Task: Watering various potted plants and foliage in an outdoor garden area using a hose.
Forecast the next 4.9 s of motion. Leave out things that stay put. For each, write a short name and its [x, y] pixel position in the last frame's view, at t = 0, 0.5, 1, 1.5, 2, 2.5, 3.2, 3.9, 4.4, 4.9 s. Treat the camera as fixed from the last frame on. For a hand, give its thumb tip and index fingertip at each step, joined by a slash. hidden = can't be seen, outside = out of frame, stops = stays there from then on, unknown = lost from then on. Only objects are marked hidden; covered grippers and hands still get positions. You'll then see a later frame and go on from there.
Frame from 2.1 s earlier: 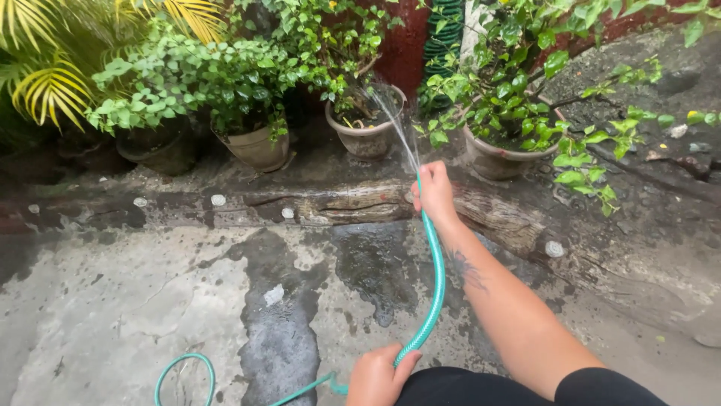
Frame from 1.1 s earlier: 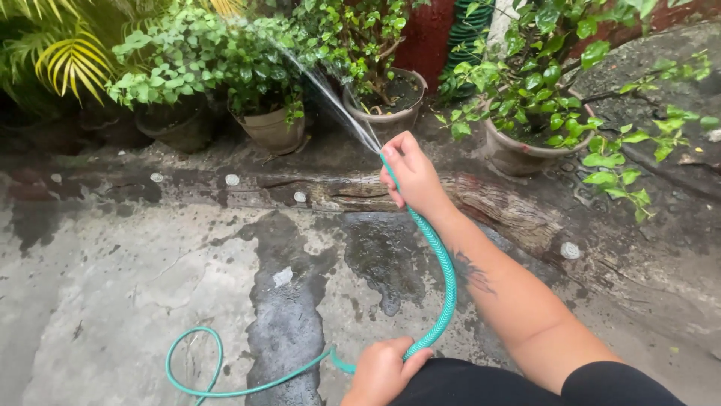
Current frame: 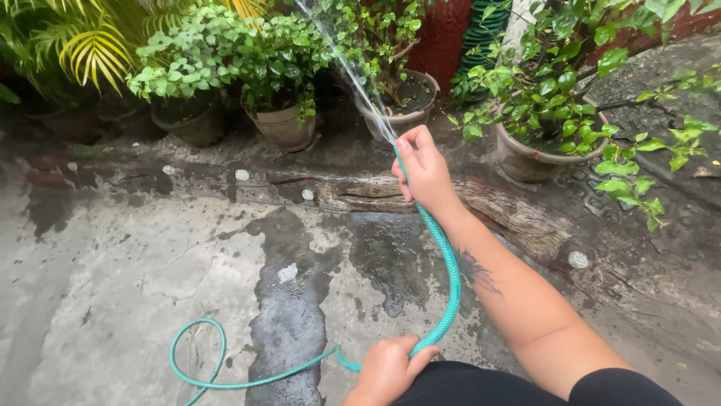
turquoise garden hose: [455, 298] [440, 297] [429, 299] [425, 295] [427, 291] [424, 289] [428, 287] [433, 285] stops
left hand: [434, 348]/[410, 362] [430, 343]/[414, 360] [424, 342]/[410, 360] [421, 338]/[400, 359] [421, 338]/[403, 357] [420, 335]/[401, 355] [421, 333]/[404, 354] [422, 331]/[401, 354] [423, 333]/[403, 355] [422, 337]/[405, 356]
right hand: [400, 140]/[401, 153] [362, 150]/[366, 159] [327, 175]/[333, 183] [341, 164]/[345, 171] [343, 159]/[347, 168] [365, 145]/[367, 152] [385, 143]/[385, 150] [419, 149]/[417, 157] [420, 162]/[419, 168] [423, 160]/[422, 168]

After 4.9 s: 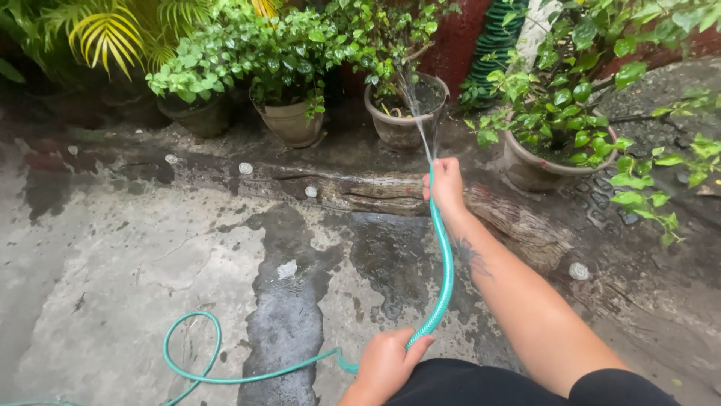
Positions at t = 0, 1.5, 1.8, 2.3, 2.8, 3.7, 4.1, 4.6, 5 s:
turquoise garden hose: [446, 290] [579, 341] [612, 363] [643, 379] [654, 399] outside outside [667, 398] [646, 393]
left hand: [430, 337]/[411, 355] [540, 385]/[510, 396] [566, 404]/outside outside outside outside outside outside outside
right hand: [438, 160]/[436, 168] [634, 205]/[625, 209] [691, 194]/[678, 200] outside outside outside outside outside [712, 256]/[698, 259]

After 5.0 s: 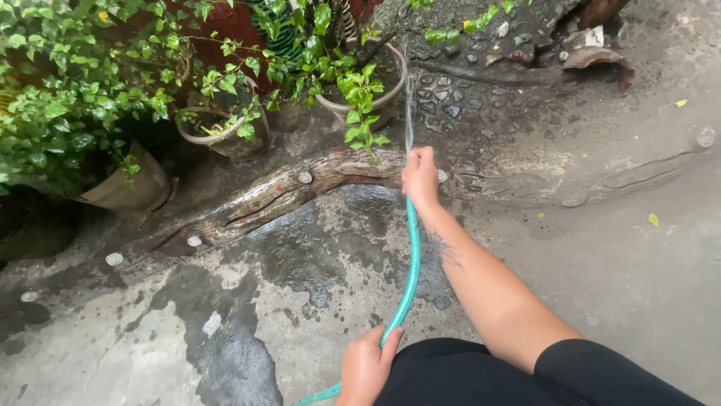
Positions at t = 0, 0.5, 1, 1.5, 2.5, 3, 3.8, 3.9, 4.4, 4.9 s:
turquoise garden hose: [411, 286] [410, 288] [412, 284] [421, 288] [456, 309] [452, 308] [436, 295] [441, 297] [433, 292] [438, 300]
left hand: [399, 330]/[383, 354] [401, 328]/[385, 351] [400, 327]/[382, 349] [408, 331]/[392, 350] [432, 345]/[412, 357] [433, 337]/[415, 355] [419, 327]/[401, 345] [422, 330]/[402, 348] [418, 326]/[403, 348] [416, 336]/[396, 355]
right hand: [415, 152]/[412, 159] [387, 148]/[388, 157] [408, 153]/[407, 161] [422, 158]/[420, 165] [472, 188]/[469, 192] [512, 205]/[508, 205] [510, 197]/[503, 199] [481, 190]/[474, 188] [479, 178]/[475, 181] [427, 180]/[424, 187]

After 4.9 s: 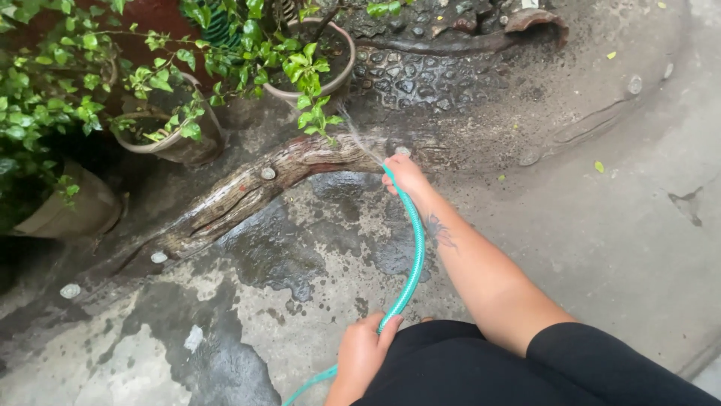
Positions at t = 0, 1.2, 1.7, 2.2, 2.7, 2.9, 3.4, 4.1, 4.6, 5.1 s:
turquoise garden hose: [415, 279] [399, 269] [395, 266] [400, 262] [395, 265] [391, 262] [350, 280] [248, 336] [219, 354] [204, 359]
left hand: [398, 318]/[380, 340] [388, 318]/[374, 341] [387, 315]/[371, 339] [384, 313]/[371, 338] [387, 313]/[373, 338] [382, 314]/[368, 342] [350, 330]/[334, 359] [250, 382]/outside outside [214, 405]/outside
right hand: [387, 161]/[385, 168] [354, 139]/[350, 147] [347, 116]/[351, 124] [382, 134]/[382, 140] [352, 111]/[355, 120] [348, 122]/[351, 129] [293, 136]/[298, 142] [188, 189]/[195, 196] [155, 224]/[161, 227] [136, 222]/[142, 226]

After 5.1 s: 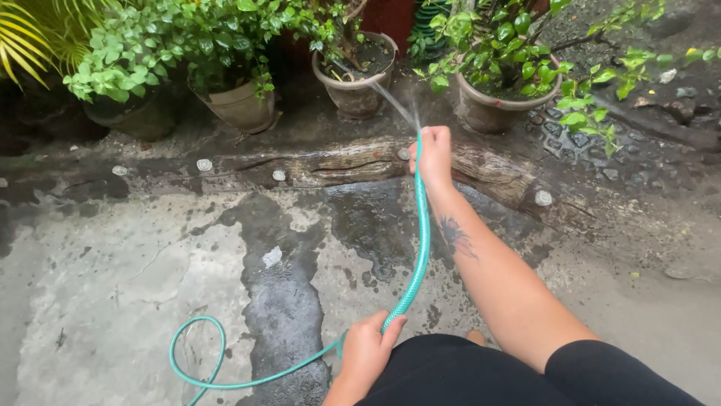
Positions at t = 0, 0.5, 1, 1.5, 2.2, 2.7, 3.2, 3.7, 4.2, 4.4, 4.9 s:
turquoise garden hose: [420, 273] [418, 275] [410, 273] [412, 275] [393, 239] [401, 238] [400, 226] [401, 225] [398, 225] [388, 220] [383, 223]
left hand: [402, 317]/[383, 339] [400, 317]/[381, 340] [396, 316]/[379, 339] [396, 319]/[377, 340] [388, 255]/[394, 282] [403, 252]/[414, 276] [403, 236]/[412, 260] [404, 236]/[414, 261] [401, 236]/[412, 260] [389, 231]/[401, 255] [389, 235]/[403, 257]
right hand: [427, 129]/[424, 135] [435, 146]/[431, 153] [432, 139]/[428, 144] [423, 140]/[422, 145] [406, 138]/[402, 140] [390, 148]/[387, 151] [390, 138]/[389, 144] [391, 142]/[389, 148] [384, 138]/[382, 145] [391, 124]/[387, 128] [357, 126]/[357, 131]

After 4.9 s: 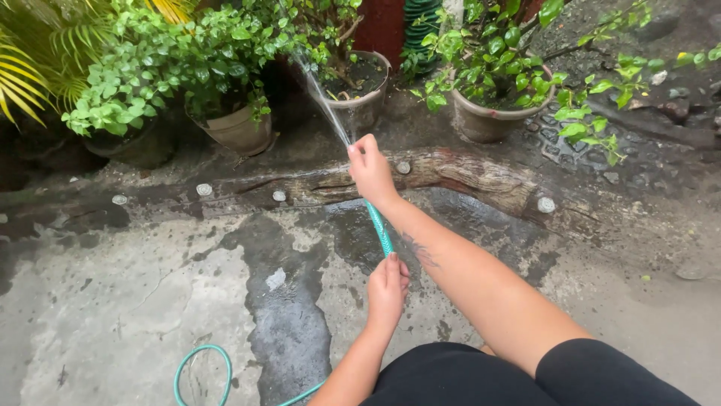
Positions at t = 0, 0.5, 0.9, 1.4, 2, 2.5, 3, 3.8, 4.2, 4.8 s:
turquoise garden hose: [385, 241] [382, 243] [360, 246] [337, 258] [334, 264] [333, 268] [343, 254] [484, 227] [539, 215] [646, 213]
left hand: [393, 254]/[408, 276] [388, 255]/[402, 277] [368, 257]/[388, 274] [347, 268]/[369, 280] [345, 273]/[368, 285] [346, 276]/[369, 287] [353, 267]/[376, 280] [480, 241]/[481, 264] [534, 230]/[526, 250] [638, 227]/[615, 235]
right hand: [353, 147]/[354, 151] [359, 153]/[359, 159] [311, 156]/[314, 160] [266, 170]/[270, 173] [244, 186]/[253, 191] [241, 200]/[249, 204] [275, 166]/[280, 167] [522, 154]/[518, 160] [594, 137]/[585, 145] outside/[709, 171]

